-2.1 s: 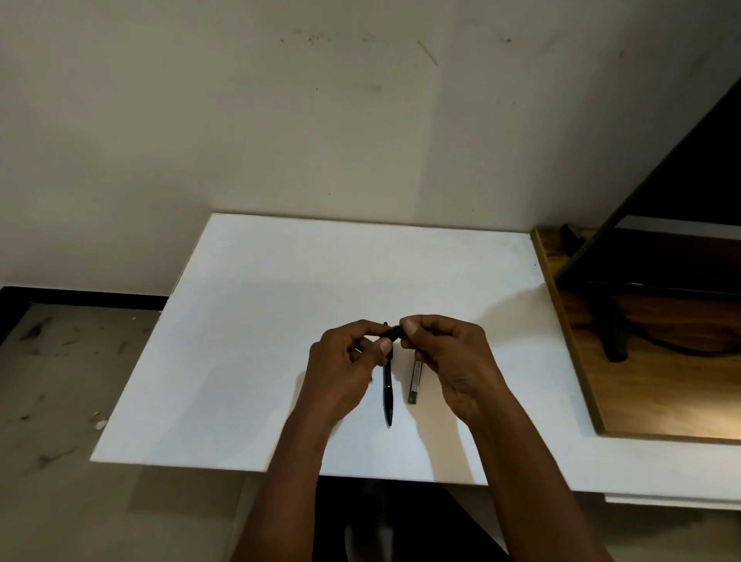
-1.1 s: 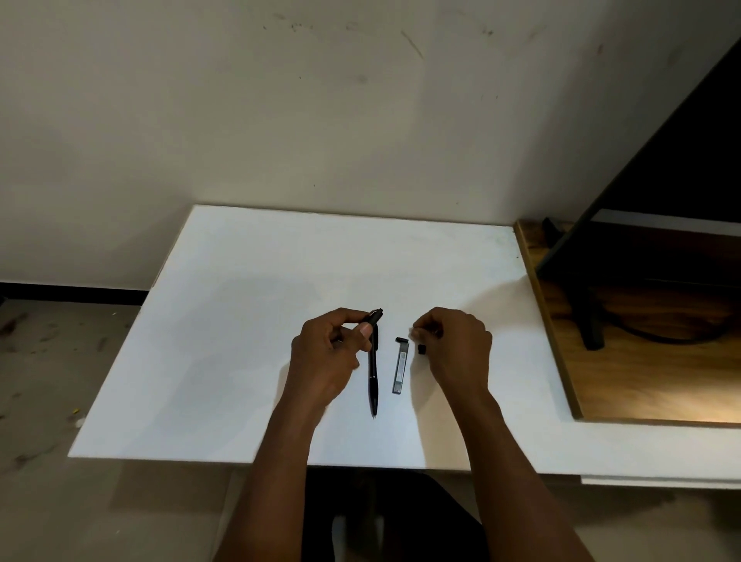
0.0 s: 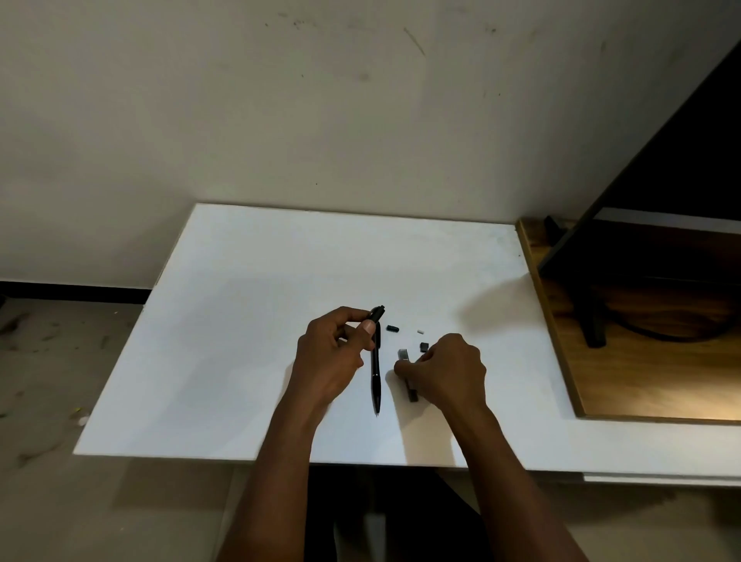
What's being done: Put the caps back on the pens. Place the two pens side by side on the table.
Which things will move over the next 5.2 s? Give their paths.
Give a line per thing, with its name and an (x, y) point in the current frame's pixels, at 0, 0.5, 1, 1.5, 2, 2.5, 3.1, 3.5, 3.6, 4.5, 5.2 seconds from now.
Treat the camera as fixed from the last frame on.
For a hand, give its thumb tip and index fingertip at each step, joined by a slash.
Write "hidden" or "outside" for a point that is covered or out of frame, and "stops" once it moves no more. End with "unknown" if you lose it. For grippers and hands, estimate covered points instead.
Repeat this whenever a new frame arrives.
black mechanical pencil: (357, 330) (351, 331) (344, 334) (334, 323) (327, 326) (337, 334) (339, 338) (343, 341) (342, 342) (342, 345) (348, 337)
clear lead refill case: (408, 375) (396, 332) (392, 322) (388, 321) (386, 314) (392, 316) (391, 316) (392, 319) (390, 318) (408, 369) (401, 366)
thin pencil lead: hidden hidden hidden hidden hidden hidden (416, 300) (424, 296) (432, 298) hidden (399, 307)
left hand: (367, 319)/(375, 315) (382, 317)/(380, 323) (382, 329)/(379, 323) (375, 307)/(370, 304) (364, 307)/(362, 304) (373, 316)/(373, 320) (370, 325)/(376, 325) (373, 333)/(376, 333) (372, 331)/(374, 333) (374, 331)/(374, 331) (373, 318)/(381, 325)
right hand: (400, 362)/(427, 372) (397, 327)/(397, 335) (413, 307)/(405, 304) (406, 326)/(398, 328) (410, 323)/(407, 316) (426, 303)/(420, 300) (428, 289)/(423, 285) (457, 279)/(447, 280) (464, 283)/(454, 281) (411, 351)/(413, 356) (419, 296)/(423, 290)

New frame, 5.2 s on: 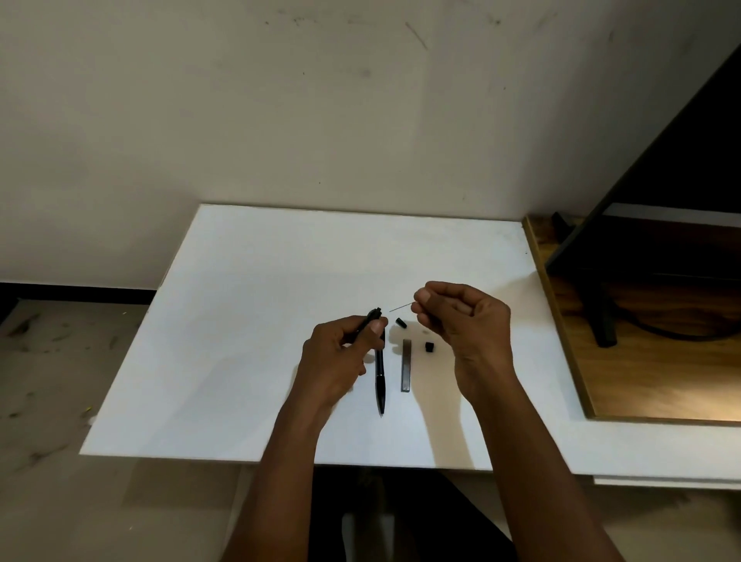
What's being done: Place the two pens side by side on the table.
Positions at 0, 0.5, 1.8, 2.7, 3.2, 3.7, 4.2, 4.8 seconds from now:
black mechanical pencil: (351, 337) (353, 338) (355, 337) (357, 335) (353, 331) (355, 338) (358, 328) (364, 327)
tiny white pencil eraser: (425, 333) (425, 333) (425, 333) (425, 333) (425, 333) (423, 332) (412, 297) (393, 302)
left hand: (376, 317)/(384, 325) (381, 326)/(387, 318) (384, 328)/(387, 316) (384, 322)/(390, 315) (376, 309)/(388, 305) (370, 301)/(371, 309) (380, 316)/(377, 311) (384, 318)/(381, 312)
right hand: (423, 295)/(427, 289) (420, 293)/(423, 288) (423, 290)/(426, 286) (391, 305)/(397, 305) (445, 311)/(439, 304) (430, 331)/(423, 334) (419, 297)/(411, 284) (400, 301)/(395, 295)

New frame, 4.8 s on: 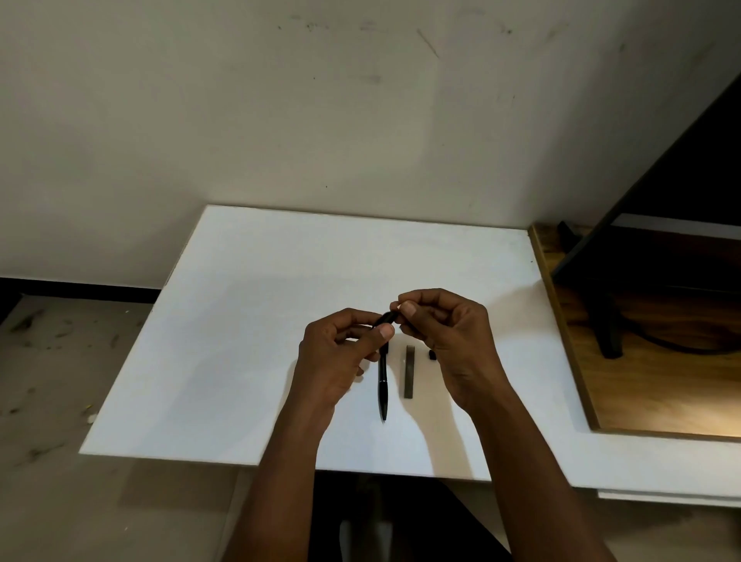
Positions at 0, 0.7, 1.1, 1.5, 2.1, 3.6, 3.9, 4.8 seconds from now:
tiny white pencil eraser: (399, 308) (396, 315) (394, 314) (393, 312) hidden (379, 312) hidden hidden
left hand: (389, 324)/(387, 318) (389, 327)/(384, 320) (388, 330)/(383, 323) (384, 324)/(379, 318) (383, 317)/(380, 314) (374, 319)/(370, 314) (379, 324)/(375, 316) (393, 317)/(374, 311)
right hand: (406, 307)/(401, 301) (402, 314)/(398, 310) (401, 319)/(397, 315) (400, 319)/(393, 307) (395, 315)/(393, 302) (396, 308)/(385, 301) (400, 312)/(399, 305) (396, 295)/(381, 293)

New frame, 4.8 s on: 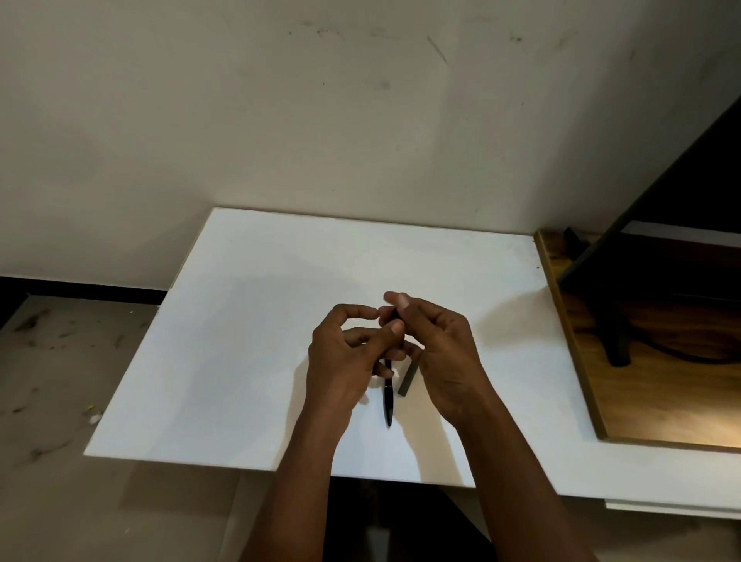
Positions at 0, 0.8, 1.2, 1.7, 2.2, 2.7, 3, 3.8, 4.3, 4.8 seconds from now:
black mechanical pencil: (386, 343) (479, 343) (483, 338) (482, 337) (481, 338) (479, 339) (479, 338) (464, 331) (401, 345) (370, 370)
small black pencil cap: (395, 309) (534, 321) (539, 315) (538, 311) (539, 312) (535, 312) (531, 310) (507, 295) (401, 296) (378, 320)
left hand: (400, 322)/(380, 315) (424, 373)/(431, 368) (423, 366)/(430, 362) (421, 364)/(428, 364) (422, 364)/(430, 363) (423, 365)/(429, 361) (422, 367)/(429, 364) (407, 353)/(415, 360) (358, 325)/(369, 339) (347, 355)/(367, 353)
right hand: (403, 300)/(388, 297) (518, 309)/(519, 335) (526, 298)/(524, 330) (524, 292)/(523, 328) (518, 295)/(523, 327) (515, 296)/(520, 327) (522, 291)/(518, 325) (509, 286)/(478, 291) (397, 318)/(396, 344) (362, 348)/(379, 368)

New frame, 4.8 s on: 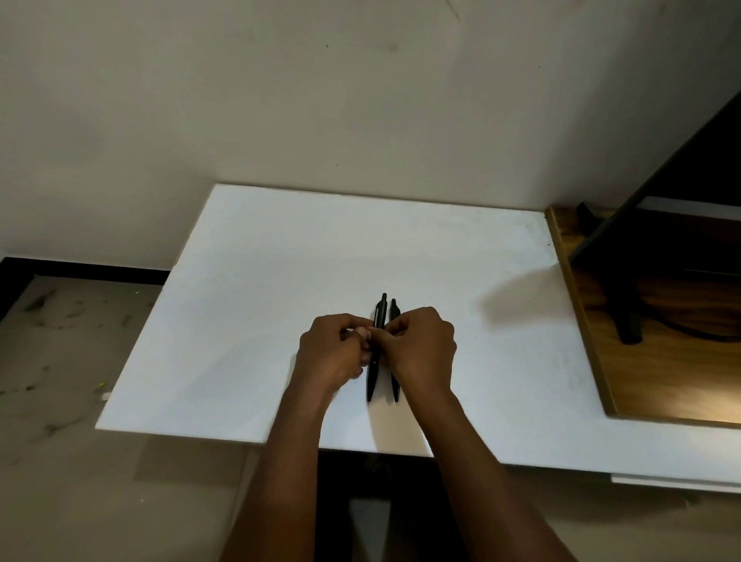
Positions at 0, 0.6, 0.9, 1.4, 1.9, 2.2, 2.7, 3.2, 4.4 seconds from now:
clear lead refill case: (431, 330) (431, 330) (431, 330) (427, 346) (442, 328) (440, 323) (433, 323) (429, 314) (426, 358)
square black lead case cap: (449, 339) (449, 339) (449, 339) (449, 342) (456, 319) (461, 303) (457, 306) (444, 297) (426, 332)
left hand: (353, 332)/(373, 331) (384, 344)/(368, 329) (378, 328)/(368, 322) (427, 341)/(413, 335) (440, 330)/(428, 329) (436, 330)/(426, 325) (428, 327)/(421, 325) (421, 321)/(414, 318) (374, 319)/(362, 317)
right hand: (368, 325)/(385, 345) (405, 318)/(400, 326) (455, 332)/(455, 331) (441, 341)/(450, 339) (461, 311)/(463, 307) (459, 300)/(454, 295) (453, 307)/(452, 300) (447, 310)/(441, 290) (427, 336)/(430, 330)

